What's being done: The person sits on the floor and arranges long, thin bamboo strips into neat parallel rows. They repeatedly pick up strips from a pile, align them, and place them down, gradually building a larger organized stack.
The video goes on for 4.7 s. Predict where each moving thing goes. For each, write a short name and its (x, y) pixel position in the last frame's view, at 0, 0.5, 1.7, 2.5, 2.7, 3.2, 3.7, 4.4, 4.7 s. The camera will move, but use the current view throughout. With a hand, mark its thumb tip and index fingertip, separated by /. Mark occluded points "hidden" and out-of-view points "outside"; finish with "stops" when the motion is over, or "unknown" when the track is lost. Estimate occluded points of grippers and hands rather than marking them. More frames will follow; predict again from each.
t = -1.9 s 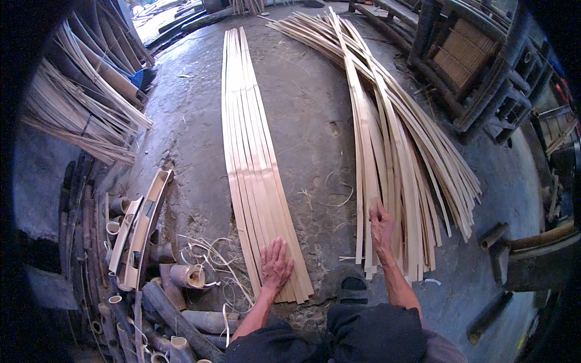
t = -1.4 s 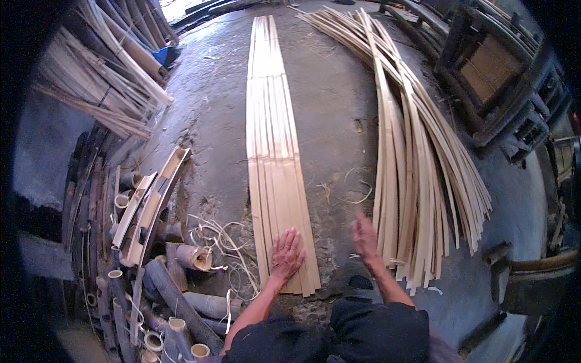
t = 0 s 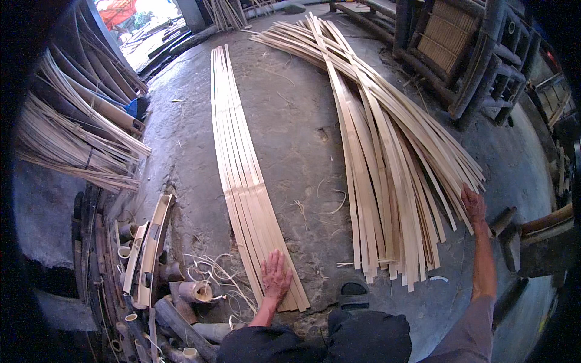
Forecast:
long thin bamboo strip: (261, 185) (261, 185) (367, 137) (390, 141) hidden hidden hidden hidden hidden
long thin bamboo strip: (256, 186) (256, 186) (262, 184) (264, 185) (274, 182) (381, 133) (429, 120) hidden hidden
left hand: (290, 270)/(281, 253) (291, 270)/(282, 254) (295, 270)/(278, 253) (296, 271)/(284, 257) (311, 266)/(300, 252) (304, 275)/(296, 262) (310, 287)/(306, 274) (291, 292)/(283, 278) (288, 284)/(274, 272)
right hand: (463, 194)/(464, 183) (428, 184)/(429, 182) (391, 216)/(397, 199) (407, 220)/(414, 208) (333, 261)/(333, 255) (404, 208)/(409, 196) (464, 163)/(467, 155) (403, 191)/(402, 183) (291, 267)/(292, 263)

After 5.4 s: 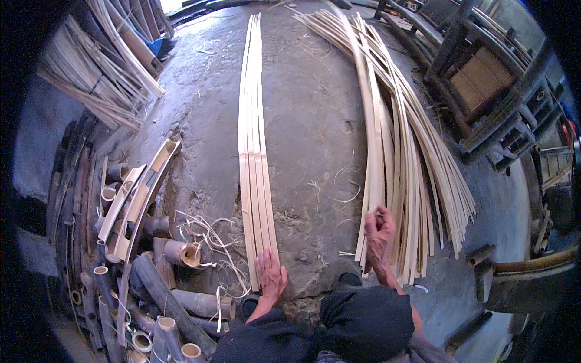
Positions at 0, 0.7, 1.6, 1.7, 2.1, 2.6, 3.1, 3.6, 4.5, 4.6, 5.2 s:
long thin bamboo strip: (373, 141) (397, 150) hidden hidden hidden hidden hidden hidden hidden hidden hidden
long thin bamboo strip: (263, 155) (263, 155) (333, 149) (372, 137) (430, 152) (457, 171) hidden hidden hidden hidden hidden
long thin bamboo strip: (257, 155) (257, 155) (257, 155) (257, 155) (257, 155) (257, 155) (257, 155) (326, 150) (443, 150) (467, 143) (428, 168)
long thin bamboo strip: (250, 155) (250, 155) (250, 155) (250, 155) (250, 155) (250, 155) (250, 155) (250, 155) (250, 155) (250, 155) (267, 148)
long thin bamboo strip: (242, 155) (242, 155) (242, 155) (242, 155) (242, 155) (242, 155) (242, 155) (242, 155) (242, 155) (242, 155) (259, 149)
left hand: (283, 270)/(271, 252) (284, 269)/(278, 248) (312, 269)/(305, 249) (293, 261)/(282, 243) (282, 258)/(273, 239) (277, 257)/(268, 238) (277, 257)/(281, 243) (286, 264)/(277, 247) (270, 257)/(258, 236) (271, 256)/(259, 234) (271, 254)/(251, 227)
right hand: (367, 214)/(373, 208) (388, 217)/(396, 210) (350, 225)/(348, 226) (380, 215)/(381, 210) (435, 215)/(442, 206) (470, 221)/(473, 215) (376, 239)/(376, 240) (338, 219)/(334, 222) (434, 213)/(444, 202) (446, 211)/(457, 201) (420, 234)/(425, 228)

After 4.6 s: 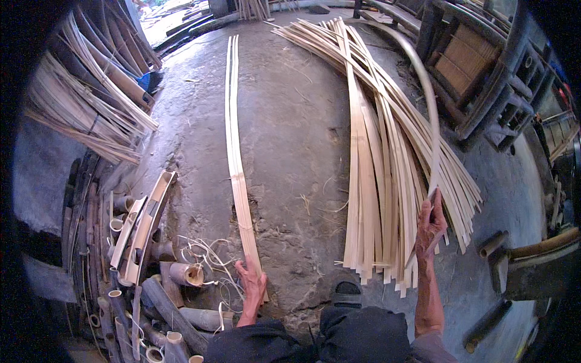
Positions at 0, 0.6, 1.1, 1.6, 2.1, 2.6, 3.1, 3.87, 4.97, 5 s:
long thin bamboo strip: (435, 127) (401, 161) hidden hidden hidden hidden hidden hidden hidden hidden
long thin bamboo strip: (241, 176) (240, 173) (249, 170) (325, 150) (425, 138) (436, 155) (440, 150) hidden hidden hidden
long thin bamboo strip: hidden hidden (242, 171) (245, 176) (245, 177) (244, 176) (244, 176) (264, 172) (391, 107) (379, 117)
long thin bamboo strip: (233, 177) (233, 175) (240, 171) (243, 176) (243, 177) (241, 176) (242, 176) (256, 173) (257, 179) (255, 184)
left hand: (262, 275)/(246, 255) (261, 273)/(236, 251) (273, 265)/(270, 259) (276, 269)/(271, 264) (274, 270)/(268, 267) (272, 270)/(267, 266) (272, 270)/(266, 265) (290, 271)/(289, 267) (295, 275)/(296, 277) (295, 276)/(296, 278)
right hand: (425, 204)/(436, 190) (406, 230)/(411, 222) (327, 260)/(326, 254) (354, 231)/(357, 221) (449, 197)/(453, 190) (455, 202)/(455, 210) (467, 196)/(471, 192) (381, 226)/(378, 222) (377, 219)/(377, 211) (380, 218)/(381, 208)

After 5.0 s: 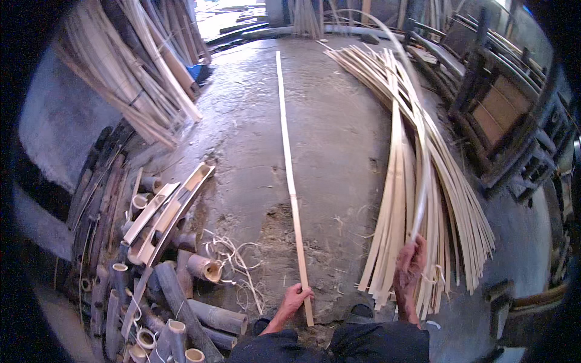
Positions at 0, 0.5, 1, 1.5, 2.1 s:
long thin bamboo strip: (425, 154) (401, 166) (400, 182) hidden hidden
long thin bamboo strip: (292, 193) (291, 194) (291, 195) (324, 191) (446, 166)
left hand: (312, 289)/(312, 291) (308, 288)/(307, 289) (308, 286)/(307, 288) (336, 301)/(334, 298) (318, 303)/(318, 301)
right hand: (410, 245)/(412, 237) (396, 238)/(405, 226) (394, 245)/(402, 235) (343, 260)/(341, 256) (456, 231)/(462, 223)

